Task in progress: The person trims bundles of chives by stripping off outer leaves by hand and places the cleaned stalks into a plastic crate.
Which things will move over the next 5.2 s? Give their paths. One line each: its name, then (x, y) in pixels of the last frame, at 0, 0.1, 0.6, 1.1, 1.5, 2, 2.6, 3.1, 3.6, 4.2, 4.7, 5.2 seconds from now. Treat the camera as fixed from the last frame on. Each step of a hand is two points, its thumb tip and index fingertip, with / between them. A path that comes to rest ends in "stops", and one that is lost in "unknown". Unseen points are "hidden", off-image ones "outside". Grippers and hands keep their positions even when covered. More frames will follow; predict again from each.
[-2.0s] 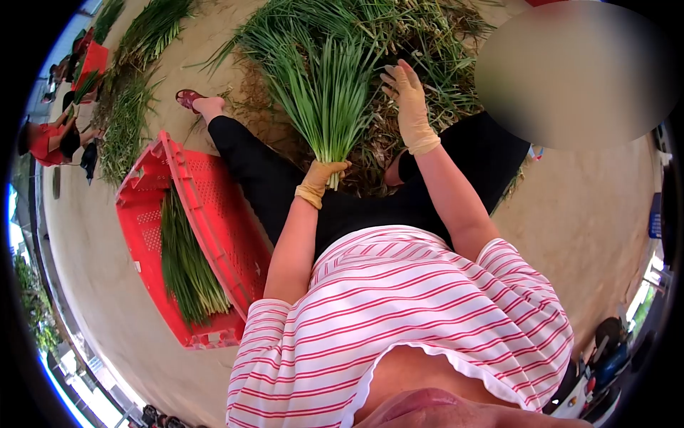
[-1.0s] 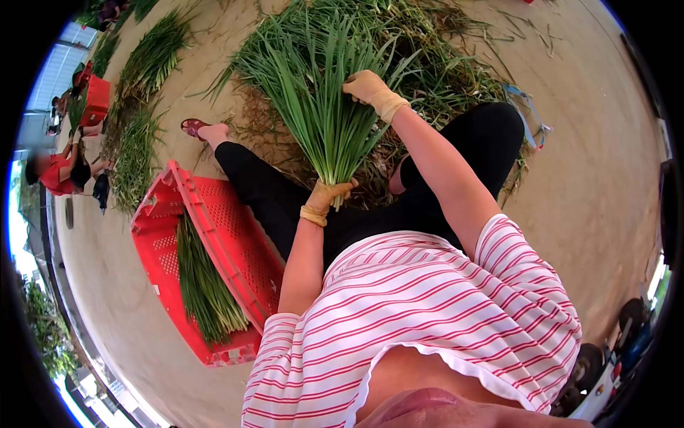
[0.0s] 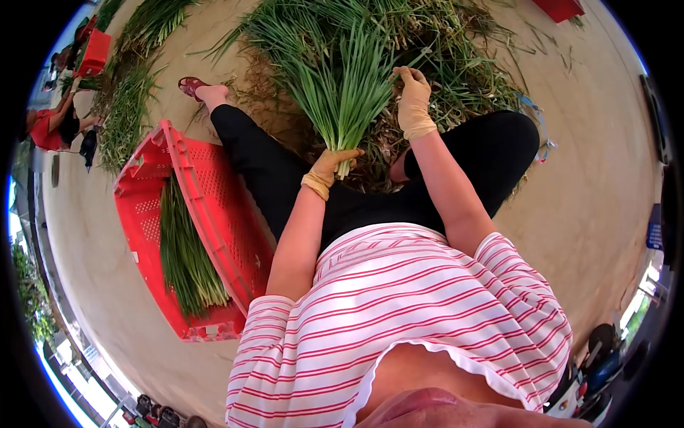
bunch of green chives: (344, 109) (346, 107) (335, 96) (332, 109) (335, 111) (343, 76) (325, 110) (338, 107) (338, 106) (329, 108) (312, 110) (316, 112)
left hand: (356, 150)/(359, 147) (358, 151)/(360, 149) (356, 152)/(358, 152) (352, 153)/(354, 154) (351, 155)/(354, 156) (360, 156)/(320, 118) (340, 152)/(349, 151) (353, 157)/(355, 155) (355, 155)/(355, 153) (335, 146)/(342, 144) (318, 171)/(323, 165) (317, 181)/(323, 171)
right hand: (405, 65)/(399, 69) (404, 63)/(398, 66) (330, 99)/(333, 99) (338, 143)/(356, 138) (395, 83)/(392, 95) (338, 122)/(330, 108) (349, 116)/(365, 112) (352, 102)/(355, 105) (338, 122)/(347, 125) (334, 174)/(339, 168) (362, 83)/(369, 78) (364, 71)/(369, 66)

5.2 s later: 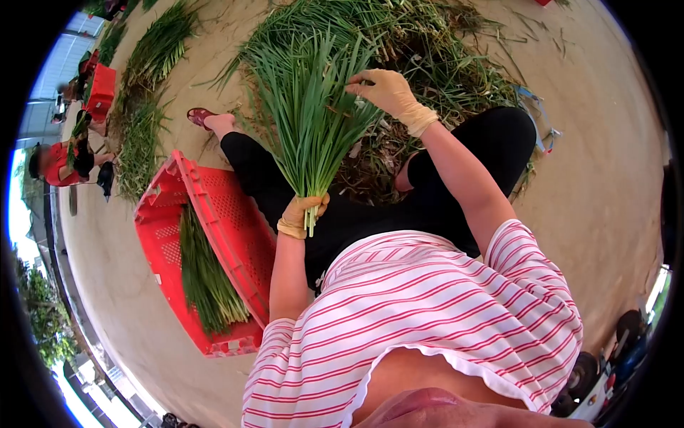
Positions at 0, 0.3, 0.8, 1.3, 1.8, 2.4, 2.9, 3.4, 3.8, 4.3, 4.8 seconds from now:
right hand: (349, 89)/(355, 83) (403, 48)/(403, 45) (408, 48)/(409, 46) (388, 84)/(380, 77) (400, 71)/(394, 71) (408, 57)/(402, 57) (399, 74)/(390, 68) (407, 60)/(406, 60) (396, 84)/(387, 80) (409, 67)/(402, 73) (424, 40)/(419, 48)

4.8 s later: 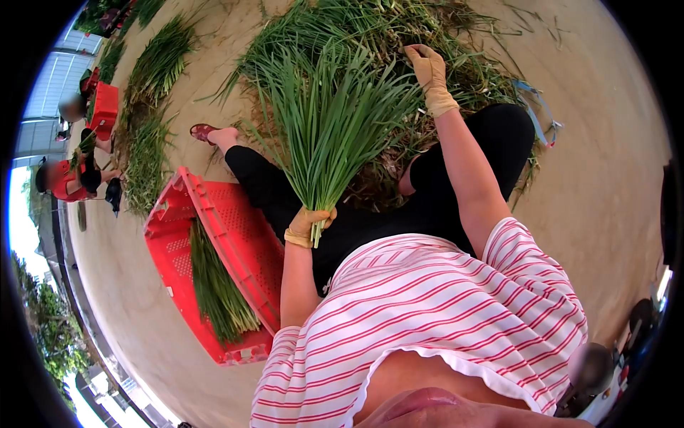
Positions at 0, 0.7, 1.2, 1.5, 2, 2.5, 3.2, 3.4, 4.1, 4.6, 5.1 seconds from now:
bunch of green chives: (324, 144) (327, 144) (329, 140) (283, 70) (346, 111) (277, 101) (239, 128) (205, 144) (213, 155) (262, 118) (267, 118)
left hand: (328, 212)/(332, 201) (333, 216)/(336, 200) (321, 215)/(327, 205) (281, 126)/(295, 127) (355, 173)/(372, 166) (317, 139)/(277, 116) (249, 117)/(241, 111) (191, 129)/(184, 124) (185, 152)/(181, 139) (260, 105)/(260, 95) (280, 107)/(280, 98)
right hand: (414, 43)/(410, 51) (376, 74)/(376, 88) (435, 43)/(434, 41) (401, 49)/(382, 58) (367, 88)/(343, 94) (277, 129)/(277, 110) (234, 123)/(232, 85) (305, 73)/(298, 63) (299, 118)/(290, 93) (307, 155)/(301, 114) (291, 108)/(286, 83)

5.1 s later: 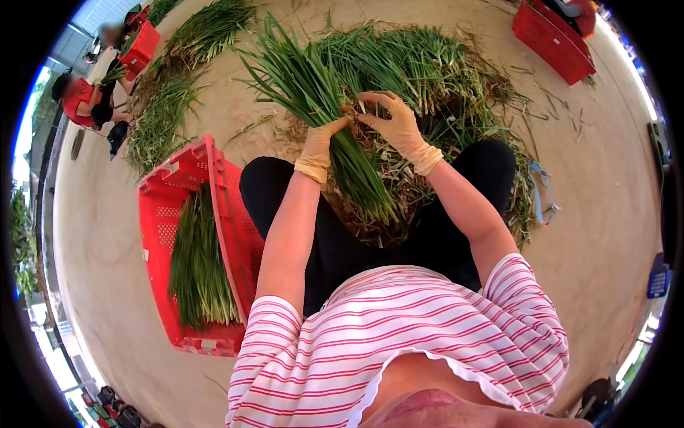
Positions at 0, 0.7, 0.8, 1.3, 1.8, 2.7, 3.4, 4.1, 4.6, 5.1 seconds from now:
bunch of green chives: (329, 123) (351, 117) (353, 117) (347, 119) (348, 132) (356, 114) (374, 123) (371, 124) (384, 131) (383, 132)
left hand: (346, 118)/(347, 110) (371, 125)/(369, 113) (375, 128)/(372, 115) (368, 123)/(366, 110) (343, 106)/(346, 105) (373, 132)/(374, 121) (388, 149)/(384, 140) (380, 151)/(380, 143) (390, 163)/(393, 154) (393, 161)/(397, 152)
right hand: (359, 123)/(361, 99) (379, 103)/(374, 91) (370, 112)/(363, 104) (440, 65)/(442, 65) (357, 161)/(350, 151) (422, 77)/(419, 72) (411, 95)/(410, 87) (460, 73)/(451, 75) (442, 77)/(437, 79) (449, 75)/(441, 77)

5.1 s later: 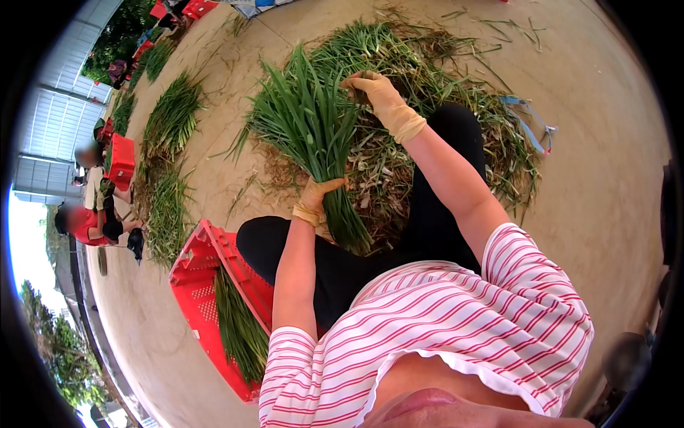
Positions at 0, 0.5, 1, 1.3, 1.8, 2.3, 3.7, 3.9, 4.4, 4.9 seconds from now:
bunch of green chives: (324, 158) (330, 159) (331, 159) (334, 159) (335, 159) stops
left hand: (343, 180)/(346, 168) (348, 185)/(351, 171) (349, 186)/(351, 172) (352, 187)/(353, 173) stops
right hand: (348, 76)/(345, 81) (350, 71)/(344, 76) (343, 71)/(339, 71) (338, 90)/(334, 82) (369, 54)/(363, 60) (341, 82)/(341, 85) (379, 55)/(371, 61) (382, 46)/(371, 50) (356, 82)/(357, 77) (352, 95)/(350, 89)

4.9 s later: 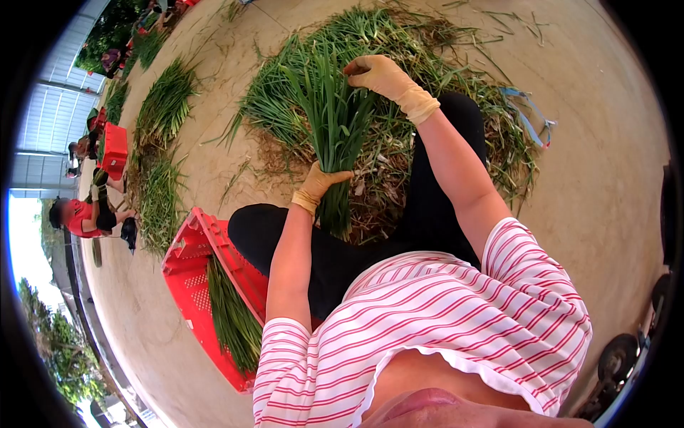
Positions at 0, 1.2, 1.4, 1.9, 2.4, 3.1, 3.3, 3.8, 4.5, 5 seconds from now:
right hand: (349, 79)/(346, 73) (354, 91)/(348, 88) (354, 84)/(354, 79) (348, 57)/(345, 62) (339, 57)/(339, 73) (332, 83)/(327, 76) (336, 75)/(333, 72) (331, 80)/(331, 79) (326, 85)/(326, 81) (340, 66)/(339, 71)

